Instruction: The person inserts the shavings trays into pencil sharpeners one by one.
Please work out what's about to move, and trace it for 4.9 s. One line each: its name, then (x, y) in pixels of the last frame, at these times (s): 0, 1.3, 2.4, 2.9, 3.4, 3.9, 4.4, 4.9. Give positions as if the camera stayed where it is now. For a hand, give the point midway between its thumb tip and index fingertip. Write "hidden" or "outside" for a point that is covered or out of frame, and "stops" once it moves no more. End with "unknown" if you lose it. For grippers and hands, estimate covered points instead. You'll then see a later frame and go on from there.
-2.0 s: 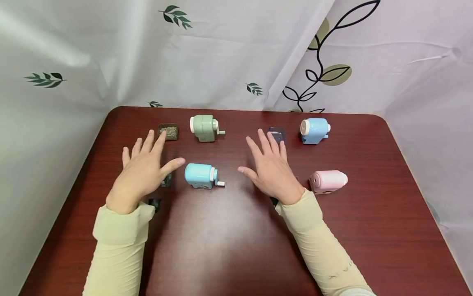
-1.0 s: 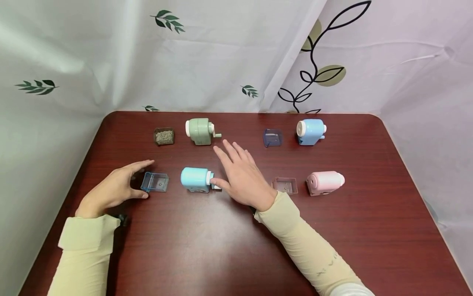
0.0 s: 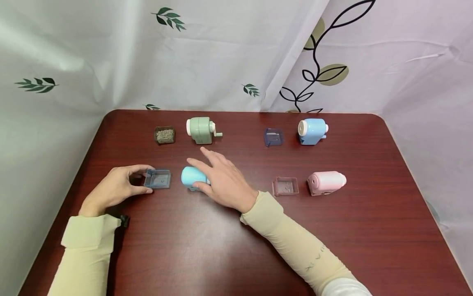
clear light-blue shavings tray: (158, 178) (170, 180) (181, 181) (182, 181) (181, 180) (186, 181) (189, 183) (190, 183)
left hand: (147, 182) (159, 183) (170, 184) (171, 183) (170, 183) (176, 182) (182, 184) (182, 184)

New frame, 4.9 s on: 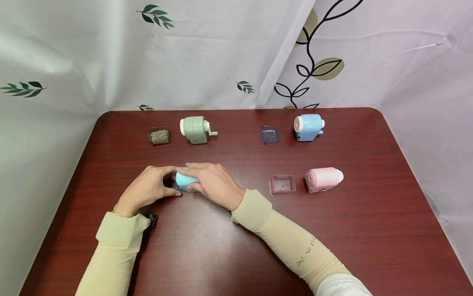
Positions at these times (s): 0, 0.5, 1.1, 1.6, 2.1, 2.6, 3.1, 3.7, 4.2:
left hand: (176, 186) (178, 186) (182, 185) (184, 185) (185, 184) (185, 184) (179, 182) (162, 164) (155, 145)
right hand: (177, 180) (177, 181) (176, 180) (176, 180) (176, 180) (177, 180) (177, 166) (181, 142) (182, 128)

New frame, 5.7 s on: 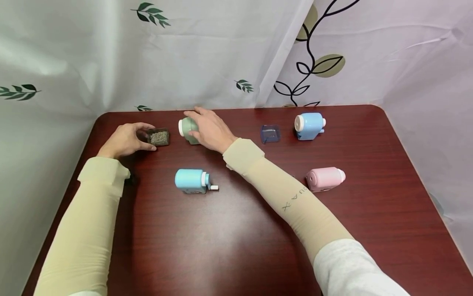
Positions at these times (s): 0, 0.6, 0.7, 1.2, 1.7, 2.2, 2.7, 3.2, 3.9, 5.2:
green-tinted tray with shavings: (159, 137) (161, 137) (162, 137) (164, 138) (164, 139) (166, 138) (172, 138) (176, 139) (182, 139) hidden
left hand: (149, 138) (150, 137) (151, 137) (153, 138) (153, 139) (156, 139) (161, 138) (167, 138) (172, 137) (181, 135)
right hand: (181, 123) (182, 124) (182, 124) (184, 125) (184, 126) (186, 127) stops

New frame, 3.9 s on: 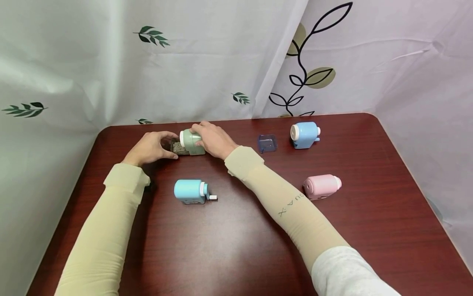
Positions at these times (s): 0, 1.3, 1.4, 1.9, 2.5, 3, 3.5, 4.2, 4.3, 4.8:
left hand: (172, 147) (181, 145) (181, 145) (182, 145) (183, 146) (184, 146) (185, 147) (184, 146) (185, 144) (178, 142)
right hand: (188, 139) (187, 139) (188, 139) (188, 140) (188, 139) (187, 139) (187, 139) (185, 138) (185, 137) (183, 130)

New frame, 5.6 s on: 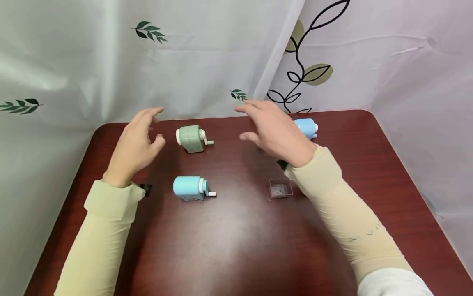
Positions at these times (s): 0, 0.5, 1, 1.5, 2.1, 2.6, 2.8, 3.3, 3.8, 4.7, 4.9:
clear pink shavings tray: (280, 189) (280, 189) (280, 189) (280, 189) (279, 189) (279, 187) (281, 186) (284, 187) (291, 188) (298, 187) (299, 188)
left hand: (155, 120) (216, 148) (262, 180) (269, 192) (271, 194) (271, 191) (271, 188) (275, 189) (282, 190) (289, 191) (291, 191)
right hand: (234, 123) (283, 146) (312, 165) (313, 180) (315, 182) (315, 181) (315, 181) (318, 183) (322, 181) stops

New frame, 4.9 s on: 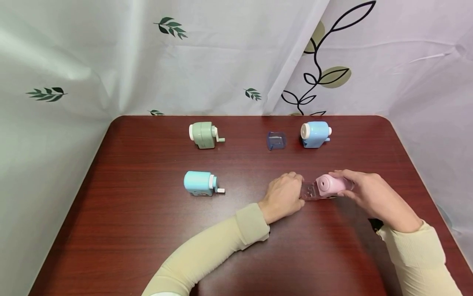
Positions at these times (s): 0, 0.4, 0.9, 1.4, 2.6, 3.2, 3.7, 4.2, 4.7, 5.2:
left hand: (301, 193) (301, 191) (304, 191) (308, 192) (310, 194) (312, 194) (313, 193) stops

